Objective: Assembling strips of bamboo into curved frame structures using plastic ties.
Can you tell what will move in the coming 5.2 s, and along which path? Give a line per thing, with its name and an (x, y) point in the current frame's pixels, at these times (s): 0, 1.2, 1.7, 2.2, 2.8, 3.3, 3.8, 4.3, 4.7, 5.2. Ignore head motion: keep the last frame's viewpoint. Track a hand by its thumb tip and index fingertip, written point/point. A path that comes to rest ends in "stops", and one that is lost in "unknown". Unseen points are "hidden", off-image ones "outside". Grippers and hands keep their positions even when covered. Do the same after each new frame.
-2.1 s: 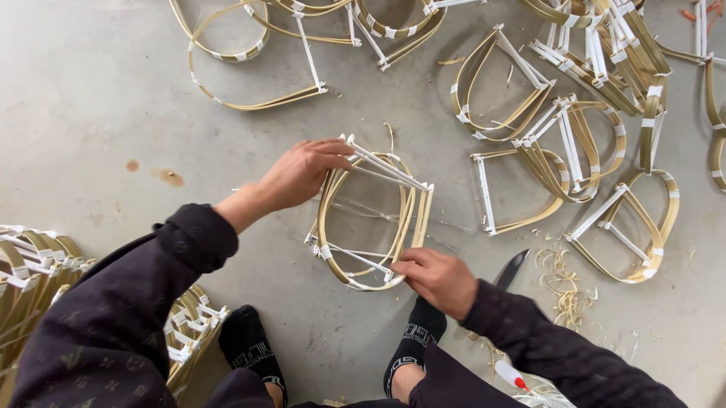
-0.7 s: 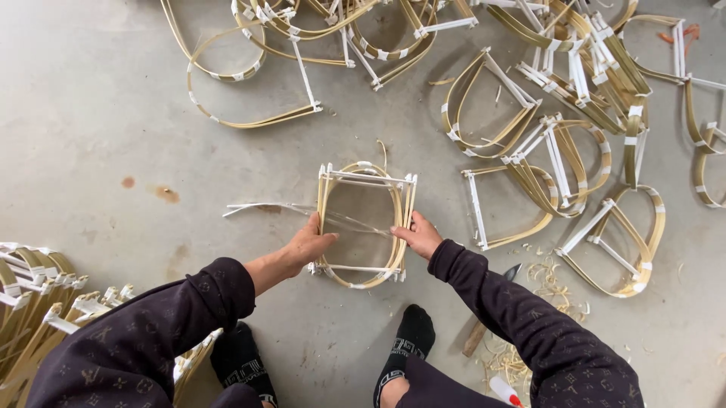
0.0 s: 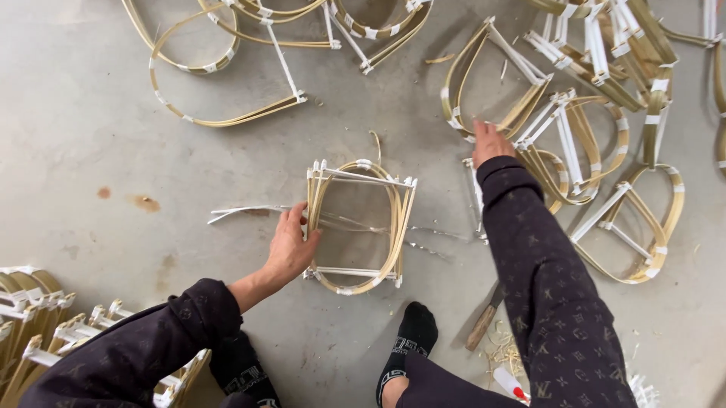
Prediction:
U-shaped bamboo frame with white crossbar: (493, 82) (496, 89) (357, 208) (351, 220) (357, 217) hidden hidden hidden hidden hidden
U-shaped bamboo frame with white crossbar: (528, 193) (528, 193) (528, 193) (501, 190) (353, 214) (354, 230) stops
U-shaped bamboo frame with white crossbar: (557, 150) (557, 150) (557, 150) (557, 150) (557, 150) (492, 134) (506, 170) (536, 267) (648, 335) (414, 260)
U-shaped bamboo frame with white crossbar: (554, 147) (554, 147) (554, 147) (554, 147) (554, 147) (481, 134) (473, 140) (481, 197) (337, 149) (198, 122)
left hand: (318, 234)/(306, 204) (315, 218)/(313, 193) (292, 183)/(311, 188) (305, 206)/(304, 173) (293, 177)/(303, 176) (309, 196)/(307, 166) (479, 183)/(485, 154) (461, 244)/(465, 234) (361, 182)/(371, 164) (307, 167)/(326, 125)
right hand: (473, 152)/(479, 123) (472, 145)/(478, 134) (404, 286)/(392, 273) (475, 218)/(484, 211) (388, 272)/(385, 252) (485, 172)/(497, 169) (464, 228)/(465, 210) (495, 245)/(496, 227) (586, 257)/(584, 248) (501, 232)/(483, 210)

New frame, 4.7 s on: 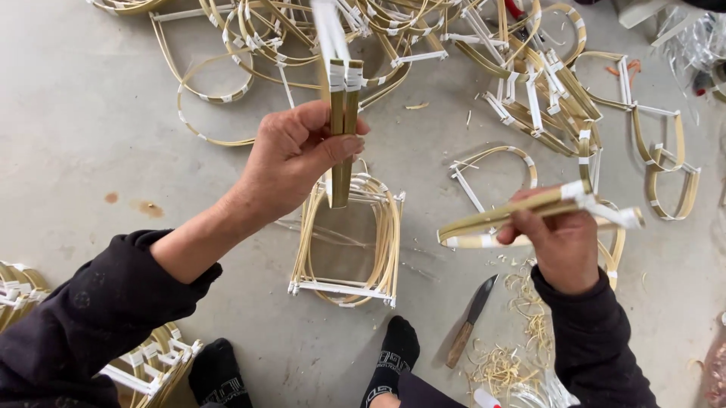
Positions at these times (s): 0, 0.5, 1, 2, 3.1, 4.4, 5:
U-shaped bamboo frame with white crossbar: (535, 218) (393, 222) (351, 232) hidden hidden hidden hidden
U-shaped bamboo frame with white crossbar: (343, 108) (259, 93) (374, 185) (351, 226) stops
U-shaped bamboo frame with white crossbar: (496, 181) (496, 181) (496, 181) (485, 202) (432, 158) stops
U-shaped bamboo frame with white crossbar: (596, 255) (596, 255) (596, 255) (596, 255) (596, 255) (576, 317) (604, 306)
left hand: (355, 144)/(361, 134) (319, 135)/(333, 105) (331, 266)/(345, 258) (303, 239)/(303, 193) (302, 209)/(294, 177) (296, 192)/(297, 169) (313, 188)/(316, 164)
right hand: (518, 216)/(516, 210) (461, 216)/(447, 203) (441, 201)/(439, 193) (474, 245)/(479, 229) (499, 237)/(522, 220) (609, 329)/(608, 332) (633, 321)/(632, 329)

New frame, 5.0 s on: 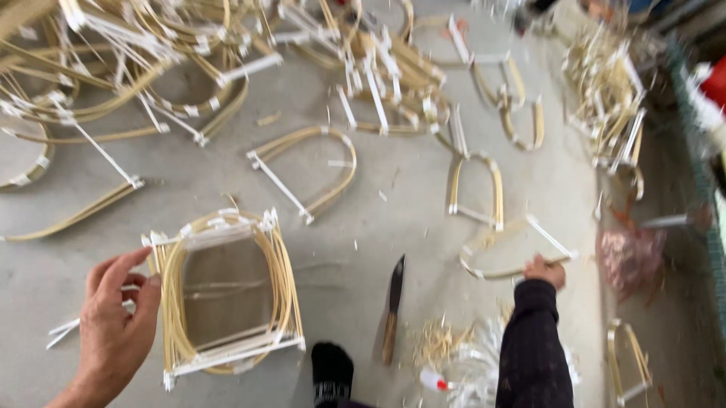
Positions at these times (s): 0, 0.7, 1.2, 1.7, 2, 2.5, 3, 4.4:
stack of curved bamboo frames: (225, 295) (225, 295) (225, 295) (225, 295) (225, 295) (225, 295) (225, 295) (250, 287)
U-shaped bamboo frame with white crossbar: (516, 249) (457, 170) (281, 267) (308, 302) (305, 296) (266, 289) (247, 282) (252, 284)
left hand: (154, 286)/(149, 256) (149, 295)/(150, 267) (184, 374)/(216, 314) outside outside (165, 326)/(174, 288) (154, 326)/(151, 297) (147, 312)/(191, 303)
right hand: (539, 255)/(541, 262) (494, 202)/(485, 197) (322, 230)/(304, 208) (303, 248)/(292, 219) (329, 250)/(310, 221) (321, 310)/(302, 280) (299, 253)/(288, 236) (281, 242)/(264, 264)

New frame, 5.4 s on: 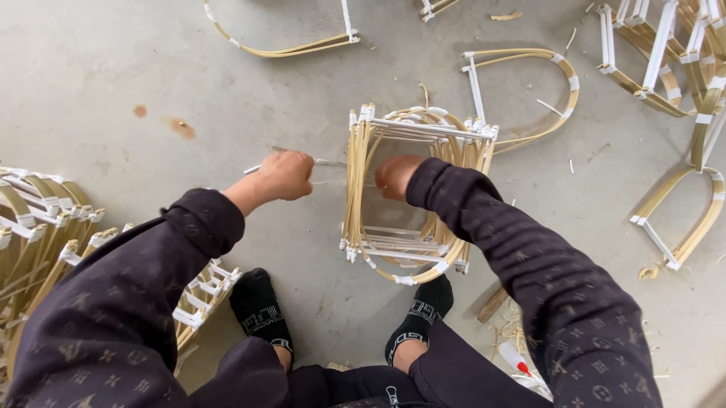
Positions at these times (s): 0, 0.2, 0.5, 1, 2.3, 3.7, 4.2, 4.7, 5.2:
thin white plastic tie: (323, 165) (312, 202) (325, 211) (336, 202) (419, 324) (389, 295) (412, 305) (397, 313) (394, 289)
left hand: (301, 181)/(301, 181) (326, 186)/(337, 186) (330, 197)/(345, 193) (338, 194)/(346, 186) (385, 266)/(391, 256) (360, 239)/(358, 252) (383, 240)/(384, 244) (381, 258)/(386, 221) (377, 237)/(375, 225)
right hand: (383, 192)/(379, 183) (384, 189)/(381, 183) (375, 191)/(380, 187) (400, 186)/(387, 184) (393, 270)/(381, 245) (412, 214)/(409, 231) (406, 232)/(397, 223) (385, 232)/(387, 227) (385, 227)/(387, 224)

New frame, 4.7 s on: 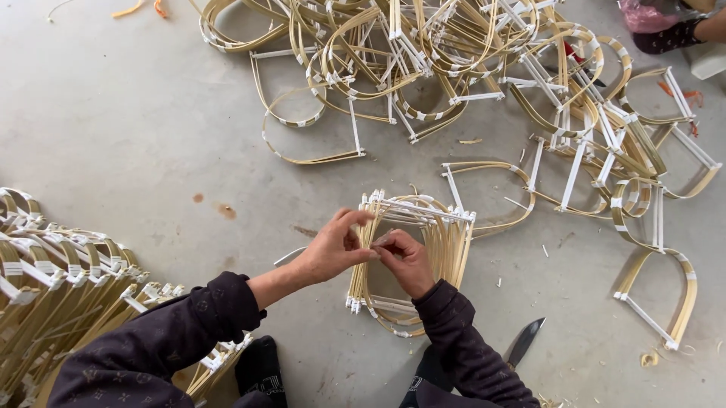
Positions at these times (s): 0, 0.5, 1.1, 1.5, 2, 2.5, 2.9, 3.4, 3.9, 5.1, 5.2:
thin white plastic tie: (375, 246) (373, 242) (376, 234) (374, 241) (371, 238) (368, 234) (376, 238) (379, 232) (344, 241) stops
thin white plastic tie: hidden hidden hidden hidden hidden hidden hidden hidden hidden (415, 277) (430, 270)
left hand: (371, 252)/(373, 229) (370, 250)/(368, 244) (366, 239)/(367, 240) (365, 241)/(365, 240) (365, 239)/(366, 235) (372, 239)/(363, 237) (371, 246)/(357, 245) (384, 245)/(377, 231) (410, 261)/(413, 251) (368, 264)/(371, 263) (365, 265)/(366, 264)
right hand: (376, 251)/(377, 249) (375, 247)/(376, 245) (378, 246)/(375, 240) (380, 239)/(381, 237) (377, 242)/(373, 239) (380, 241)/(373, 243) (382, 239)/(384, 234) (396, 224)/(398, 220) (474, 228)/(472, 221) (451, 279)/(457, 280) (477, 268)/(483, 270)

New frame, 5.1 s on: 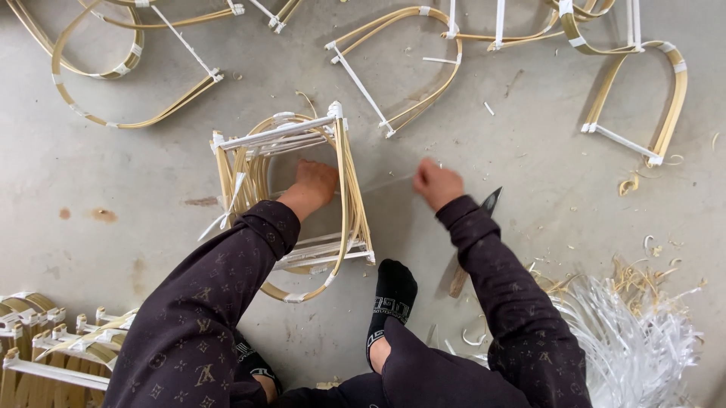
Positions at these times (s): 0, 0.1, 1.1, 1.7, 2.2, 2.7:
thin white plastic tie: (380, 184) (394, 170) (390, 180) (391, 206) (401, 226) (409, 222)
left hand: (324, 187)/(328, 184) (321, 190)/(323, 187) (370, 237)/(373, 224) (386, 237)/(391, 234) (397, 247)/(394, 242) (404, 259)/(407, 258)
right hand: (420, 173)/(426, 172) (446, 150)/(453, 151) (401, 181)/(396, 175) (396, 200)/(391, 179) (410, 236)/(399, 207) (403, 207)/(399, 202)

